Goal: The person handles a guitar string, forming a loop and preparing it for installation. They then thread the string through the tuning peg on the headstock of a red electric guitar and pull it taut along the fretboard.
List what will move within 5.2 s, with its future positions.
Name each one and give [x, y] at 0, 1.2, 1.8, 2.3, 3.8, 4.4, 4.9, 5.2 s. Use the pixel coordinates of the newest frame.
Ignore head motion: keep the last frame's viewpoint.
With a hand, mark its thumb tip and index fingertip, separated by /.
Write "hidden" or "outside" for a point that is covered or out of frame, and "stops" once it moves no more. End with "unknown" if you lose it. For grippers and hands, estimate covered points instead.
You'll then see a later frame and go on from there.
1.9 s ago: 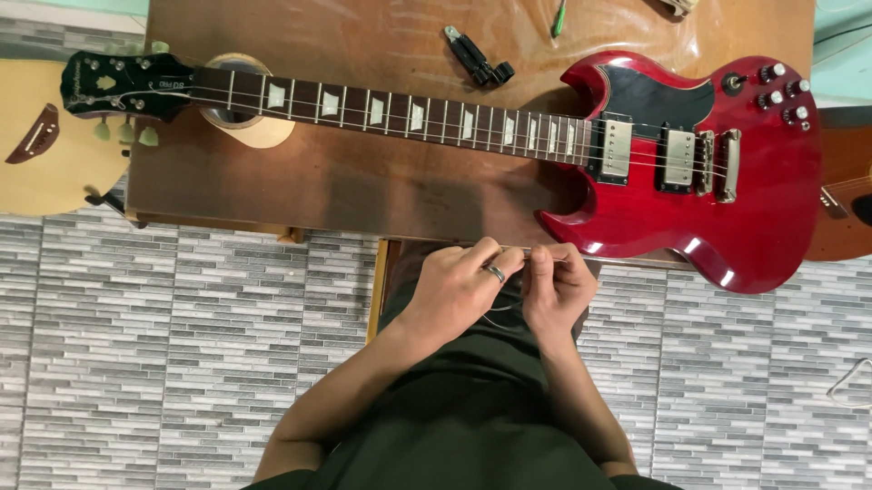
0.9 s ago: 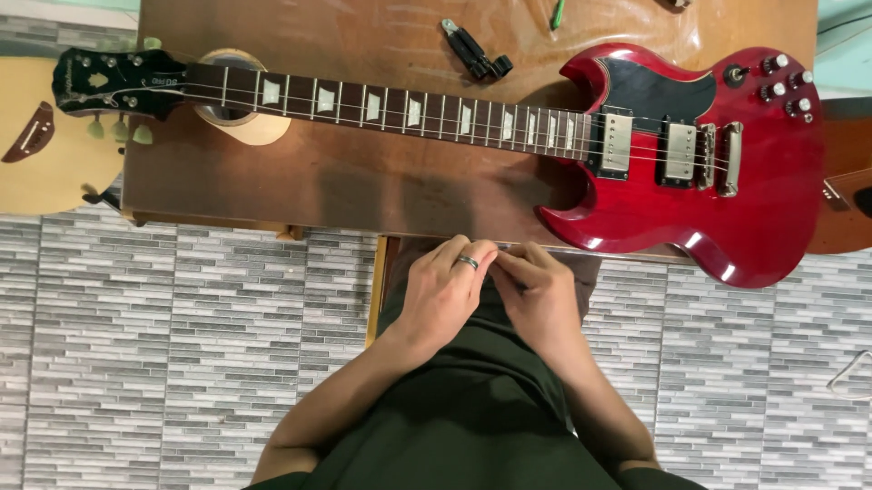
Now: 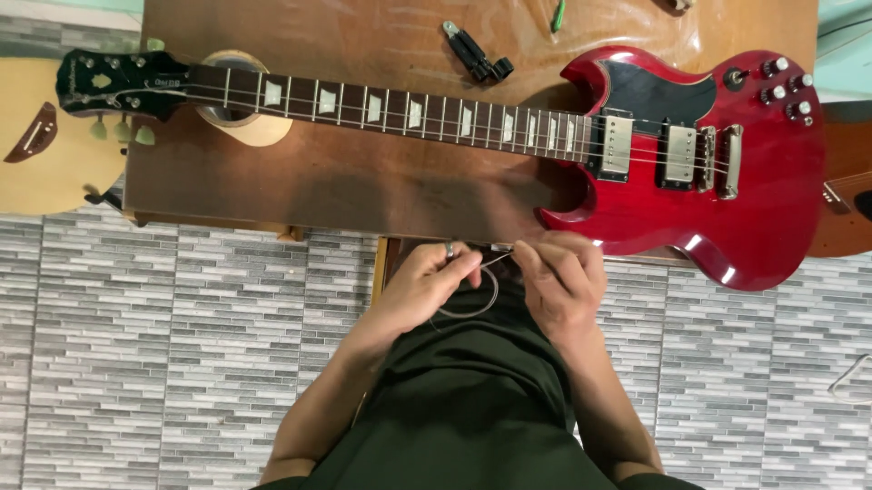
coiled guitar string: [469, 289] [477, 276] [478, 264] [483, 272] [479, 291] [484, 295] [482, 254] [483, 248]
left hand: [475, 258]/[478, 287] [472, 238]/[479, 261] [454, 242]/[471, 245] [467, 240]/[471, 236] [465, 251]/[475, 271] [471, 270]/[475, 275] [455, 236]/[477, 249] [452, 235]/[474, 248]
right hand: [521, 245]/[514, 244] [510, 259]/[510, 255] [507, 249]/[507, 253] [512, 261]/[511, 268] [492, 332]/[497, 283] [502, 264]/[495, 263] [517, 255]/[528, 234] [505, 255]/[510, 240]

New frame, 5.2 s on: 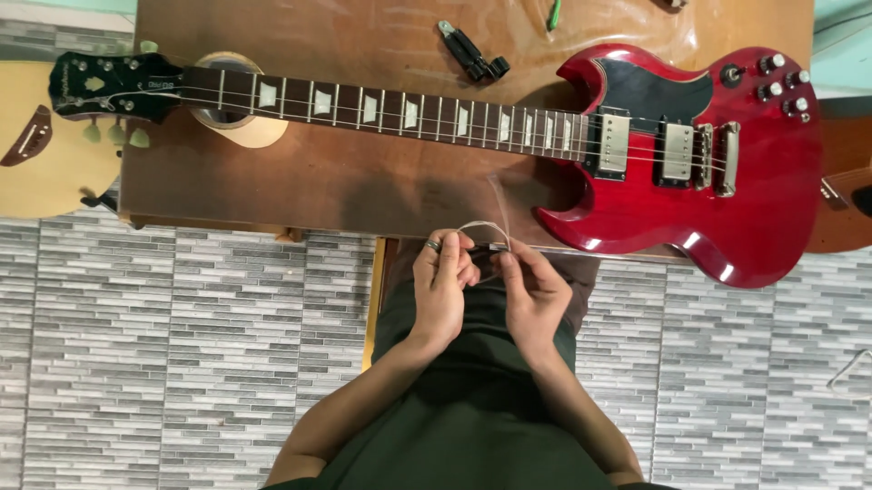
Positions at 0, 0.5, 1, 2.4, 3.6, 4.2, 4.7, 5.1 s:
coiled guitar string: [482, 248] [486, 255] [481, 264] [488, 293] [479, 317] [471, 287] stops
left hand: [451, 235]/[473, 248] [459, 236]/[471, 228] [474, 242]/[480, 244] [485, 263]/[484, 273] [469, 325]/[477, 316] [466, 270]/[467, 255] [468, 281]/[480, 269] [465, 278]/[476, 285]
right hand: [505, 254]/[509, 240] [511, 249]/[513, 243] [503, 252]/[504, 250] [508, 264]/[501, 271] [491, 302]/[482, 308] [478, 275]/[475, 270] [495, 269]/[494, 269] [495, 283]/[487, 279]

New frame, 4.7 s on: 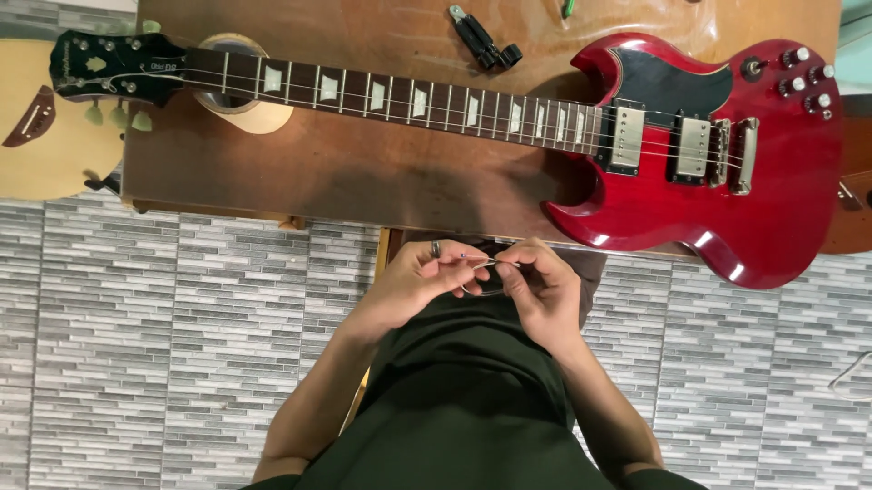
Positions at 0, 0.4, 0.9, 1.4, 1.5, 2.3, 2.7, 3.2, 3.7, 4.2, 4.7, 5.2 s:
coiled guitar string: [482, 276] [481, 283] [447, 246] [344, 157] stops
long guitar string: hidden hidden hidden hidden hidden hidden [398, 117] [358, 126] [370, 128] [462, 208] [476, 174] [492, 193]
left hand: [473, 274]/[486, 262] [470, 270]/[481, 278] [432, 223]/[410, 186] [338, 204]/[337, 193] [340, 202]/[338, 192] [439, 257]/[441, 252] [207, 167]/[213, 160] [114, 110]/[116, 108] [130, 103]/[135, 103] [433, 237]/[433, 239] [606, 297]/[599, 287] [575, 276]/[576, 272]
right hand: [501, 262]/[499, 262] [500, 276]/[492, 272] [455, 219]/[449, 218] [357, 141]/[357, 139] [360, 144]/[367, 138] [618, 148]/[626, 146] [355, 115]/[358, 109] [158, 99]/[160, 101] [141, 65]/[143, 72] [454, 260]/[450, 251] [584, 289]/[579, 280] [578, 289]/[583, 284]

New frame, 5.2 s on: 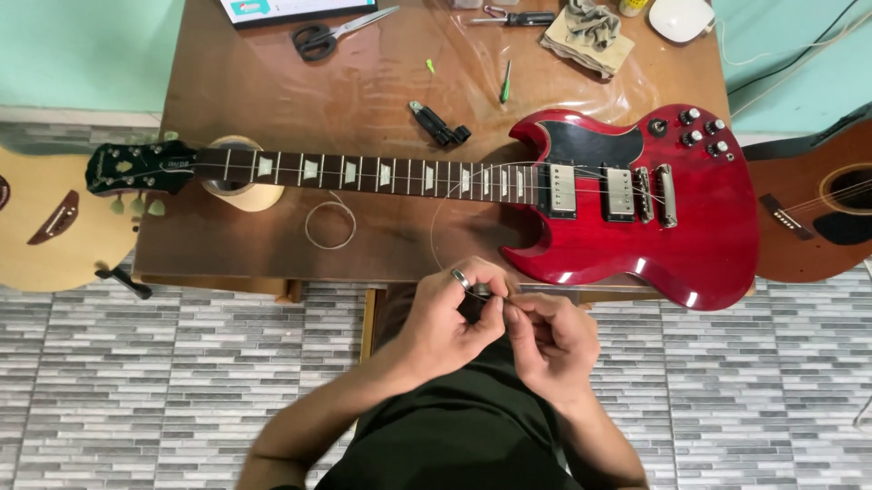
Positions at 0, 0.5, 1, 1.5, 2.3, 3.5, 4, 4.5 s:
long guitar string: [433, 238] [440, 235] [441, 238] [429, 243] [416, 261] [424, 258] [453, 251] [464, 261]
left hand: [500, 298]/[499, 293] [493, 295]/[497, 295] [483, 325]/[487, 322] [465, 326]/[469, 334] [468, 347]/[457, 357] [471, 347]/[454, 360] [466, 356]/[473, 360] [468, 341]/[466, 354]
right hand: [510, 311]/[515, 307] [501, 295]/[496, 284] [494, 318]/[491, 318] [491, 328]/[493, 324] [488, 350]/[489, 344] [487, 347]/[514, 353] [509, 356]/[521, 327] [496, 359]/[490, 359]

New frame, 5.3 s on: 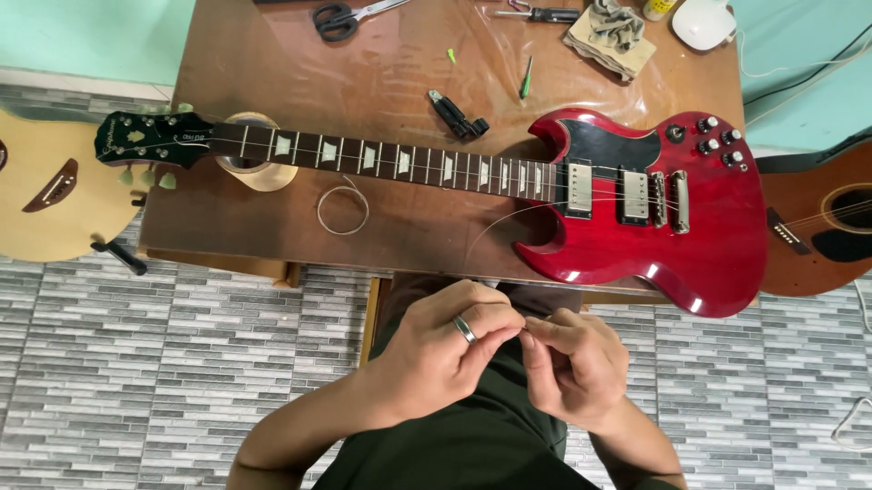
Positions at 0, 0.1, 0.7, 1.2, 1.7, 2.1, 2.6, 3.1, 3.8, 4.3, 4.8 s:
long guitar string: [471, 248] [477, 251] [470, 247] [488, 246] [482, 246] [480, 245] [460, 251] [469, 250] [464, 253] [450, 253] [450, 250]
left hand: [508, 322]/[517, 323] [507, 329]/[515, 334] [514, 331]/[521, 323] [517, 333]/[523, 331] [513, 324]/[520, 327] [494, 346]/[507, 307] [514, 340]/[511, 327] [502, 332]/[492, 335] [494, 346]/[482, 337] [508, 346]/[495, 347] [487, 330]/[478, 325]
right hand: [528, 333]/[533, 330] [526, 340]/[535, 343] [528, 338]/[535, 345] [528, 348]/[535, 351] [530, 339]/[535, 346] [543, 344]/[545, 339] [523, 348]/[529, 354] [507, 353]/[519, 343] [513, 356]/[517, 357] [520, 340]/[521, 349] [494, 341]/[495, 338]

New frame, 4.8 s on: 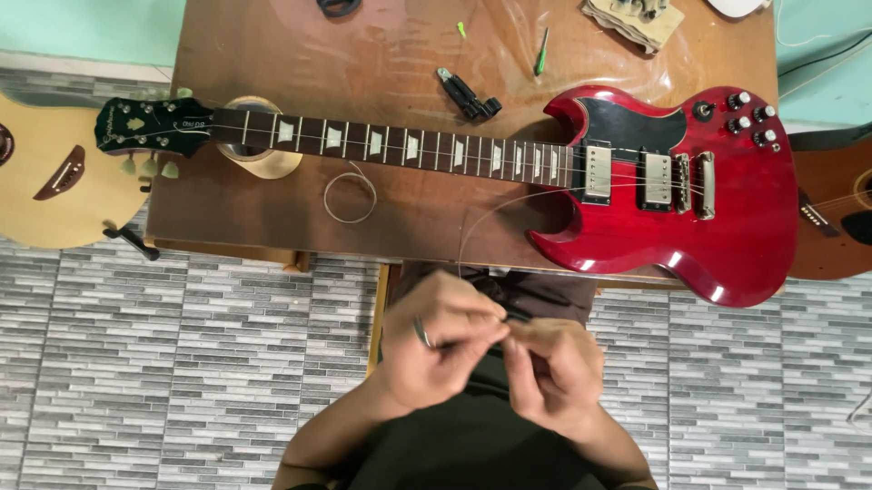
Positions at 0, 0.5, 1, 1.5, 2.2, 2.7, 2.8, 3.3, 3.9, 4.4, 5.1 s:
long guitar string: [462, 245] [438, 249] [444, 254] [462, 279] [549, 229] [539, 232] [534, 232] [526, 232] [459, 265] [447, 267] [438, 266]
black string winder and cutter: [466, 97] [466, 97] [466, 97] [452, 81] [489, 237] [516, 289] [518, 283] [503, 292] [502, 322] [503, 325] [497, 320]
left hand: [502, 331]/[493, 326] [493, 326]/[481, 325] [458, 277]/[459, 270] [409, 274]/[420, 273] [497, 270]/[495, 259] [494, 293]/[491, 284] [481, 293]/[478, 282] [477, 305]/[486, 278] [492, 344]/[505, 301] [496, 347]/[508, 298] [492, 346]/[499, 294]
right hand: [509, 340]/[509, 336] [521, 338]/[528, 347] [450, 297]/[452, 294] [444, 108]/[469, 75] [495, 249]/[490, 238] [479, 280]/[487, 256] [500, 258]/[499, 263] [502, 277]/[480, 238] [499, 301]/[480, 255] [479, 308]/[470, 271] [472, 324]/[479, 283]

